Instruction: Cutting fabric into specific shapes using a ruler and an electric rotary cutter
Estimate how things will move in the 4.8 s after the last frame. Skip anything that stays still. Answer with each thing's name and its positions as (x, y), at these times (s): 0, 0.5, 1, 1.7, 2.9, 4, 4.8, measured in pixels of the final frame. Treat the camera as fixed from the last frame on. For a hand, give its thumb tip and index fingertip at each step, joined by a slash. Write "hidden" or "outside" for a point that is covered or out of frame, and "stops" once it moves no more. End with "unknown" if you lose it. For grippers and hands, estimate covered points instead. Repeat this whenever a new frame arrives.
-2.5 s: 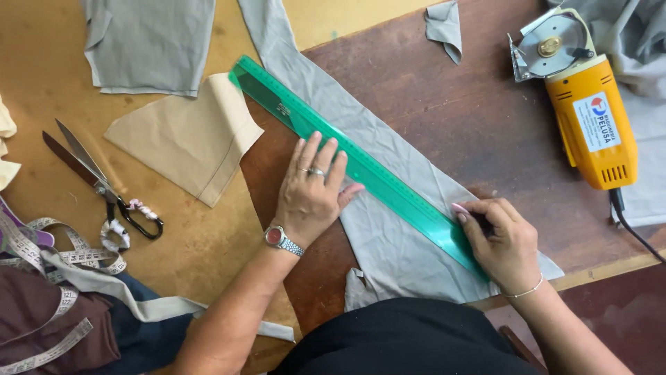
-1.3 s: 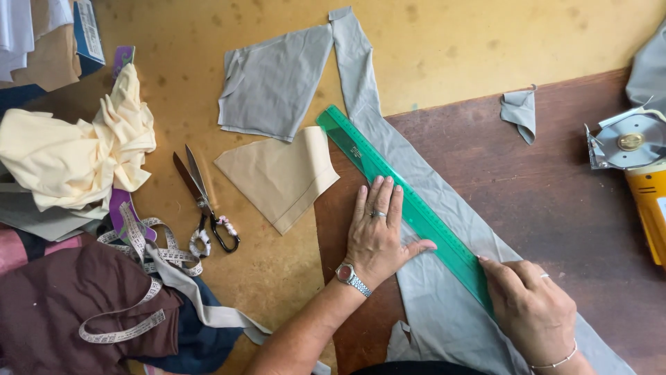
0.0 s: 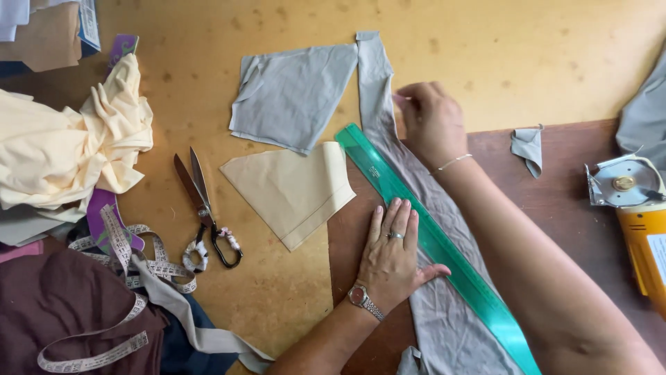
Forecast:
green plastic ruler: (437, 248) (443, 252) (376, 193) (260, 194) stops
yellow electric rotary cutter: (639, 224) (639, 224) (639, 224) (642, 221) outside outside outside
pink tailor's chalk: (399, 98) (472, 89) hidden hidden hidden hidden hidden
triangular gray fabric piece: (450, 307) (450, 307) (450, 307) (450, 307) (450, 307) (450, 307) (465, 308)
left hand: (453, 270)/(415, 213) (440, 275)/(455, 249) (419, 245)/(433, 234) outside/(468, 371) outside outside outside
right hand: (403, 106)/(401, 98) (510, 262)/(504, 244) outside (640, 271)/outside outside outside outside

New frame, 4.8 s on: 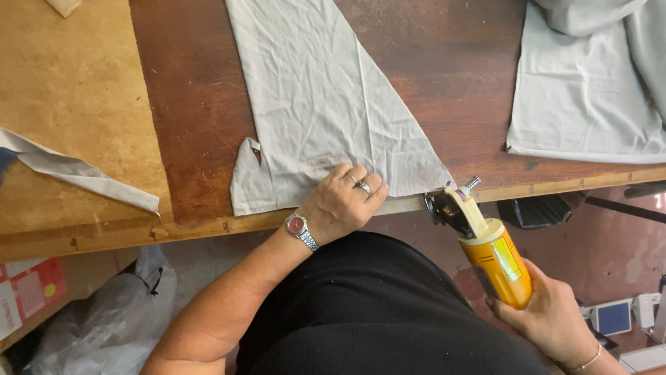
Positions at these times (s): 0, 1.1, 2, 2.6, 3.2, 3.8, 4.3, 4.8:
yellow electric rotary cutter: (486, 248) (467, 213) (442, 177) (427, 160) (416, 152) (396, 128) (377, 100) (360, 67)
triangular gray fabric piece: (323, 120) (316, 110) (312, 102) (319, 103) (322, 100) (322, 93) (325, 91) (337, 94)
left hand: (367, 177)/(371, 190) (371, 182)/(379, 186) (377, 192)/(374, 196) (389, 213)/(397, 193) (394, 204)/(413, 184) (384, 201)/(412, 191) (393, 204)/(414, 192) (400, 202)/(424, 194)
right hand: (490, 301)/(498, 268) (480, 267)/(492, 247) (457, 237)/(471, 216) (448, 219)/(465, 204) (437, 210)/(452, 187) (416, 188)/(437, 171) (402, 161)/(420, 144) (385, 128)/(406, 109)

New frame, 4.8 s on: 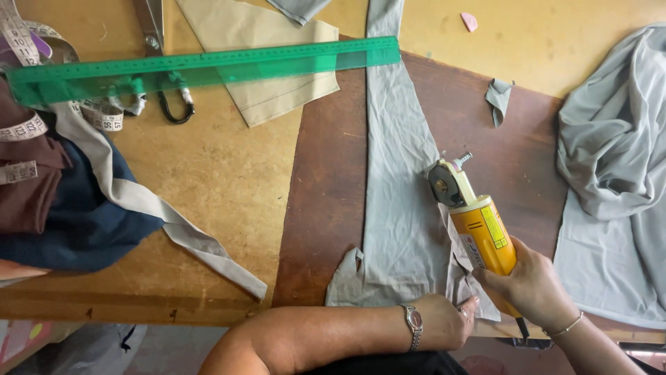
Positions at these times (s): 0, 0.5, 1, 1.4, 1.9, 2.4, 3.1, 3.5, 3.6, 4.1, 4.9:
green plastic ruler: (206, 70) (206, 70) (206, 70) (206, 70) (206, 70) (221, 71) (195, 46) stops
yellow electric rotary cutter: (477, 227) (467, 203) (463, 186) (455, 163) (450, 153) (454, 153) (451, 148) (443, 127) (441, 121) (422, 77) (563, 254)
triangular gray fabric piece: (404, 208) (407, 210) (407, 208) (412, 213) (410, 216) (410, 216) (407, 204) (408, 201) (407, 200) (409, 192) (303, 169)
left hand: (455, 322)/(473, 317) (460, 326)/(471, 322) (459, 326)/(473, 321) (452, 308)/(479, 316) (392, 159)/(388, 156) (344, 74)/(344, 33) (434, 291)/(456, 237) (432, 290)/(453, 237) (431, 290)/(453, 236) (432, 292)/(455, 239) (417, 188)/(412, 150)
right hand: (477, 270)/(490, 256) (468, 244)/(486, 234) (462, 228)/(483, 222) (452, 204)/(475, 200) (451, 194)/(473, 191) (453, 196)/(474, 192) (450, 191)/(469, 185) (442, 170)/(461, 166) (439, 164)/(461, 160) (417, 119)/(438, 116) (575, 314)/(557, 288)

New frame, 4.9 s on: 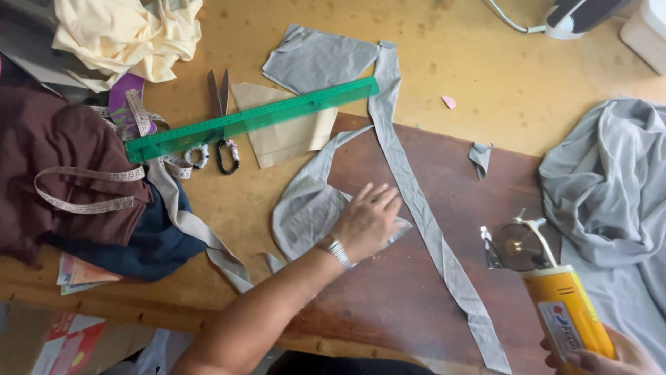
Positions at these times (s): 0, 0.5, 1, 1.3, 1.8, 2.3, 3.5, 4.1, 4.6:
yellow electric rotary cutter: (552, 294) outside (519, 356) (498, 350) (492, 331) (487, 325) (497, 294) (513, 284) (508, 263)
triangular gray fabric piece: (312, 214) (319, 231) stops
long gray fabric strip: (421, 214) (444, 284) (441, 298) (438, 288) (436, 279) (435, 281) (432, 276) (431, 270) (430, 270)
left hand: (402, 226)/(396, 196) outside/(456, 344) (437, 309)/(447, 252) (435, 315)/(438, 236) (434, 315)/(433, 234) (434, 315)/(431, 232) (432, 312)/(425, 227) (436, 301)/(432, 217) (435, 301)/(430, 215)
right hand: (570, 355)/(554, 330) outside outside outside outside/(503, 362) outside/(501, 364) (506, 343)/(514, 328) (548, 334)/(543, 304) (551, 298)/(526, 261)

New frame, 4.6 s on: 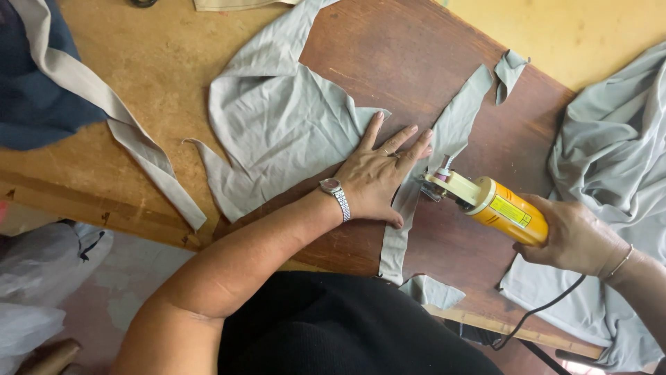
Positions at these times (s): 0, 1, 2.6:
yellow electric rotary cutter: (491, 205) (482, 197) (566, 215)
long gray fabric strip: (408, 198) (403, 204) (369, 242)
left hand: (400, 230)/(430, 133) (402, 231)/(428, 132) (357, 224)/(334, 238)
right hand: (521, 249)/(511, 207) (511, 239)/(503, 198) (553, 266)/(537, 234)

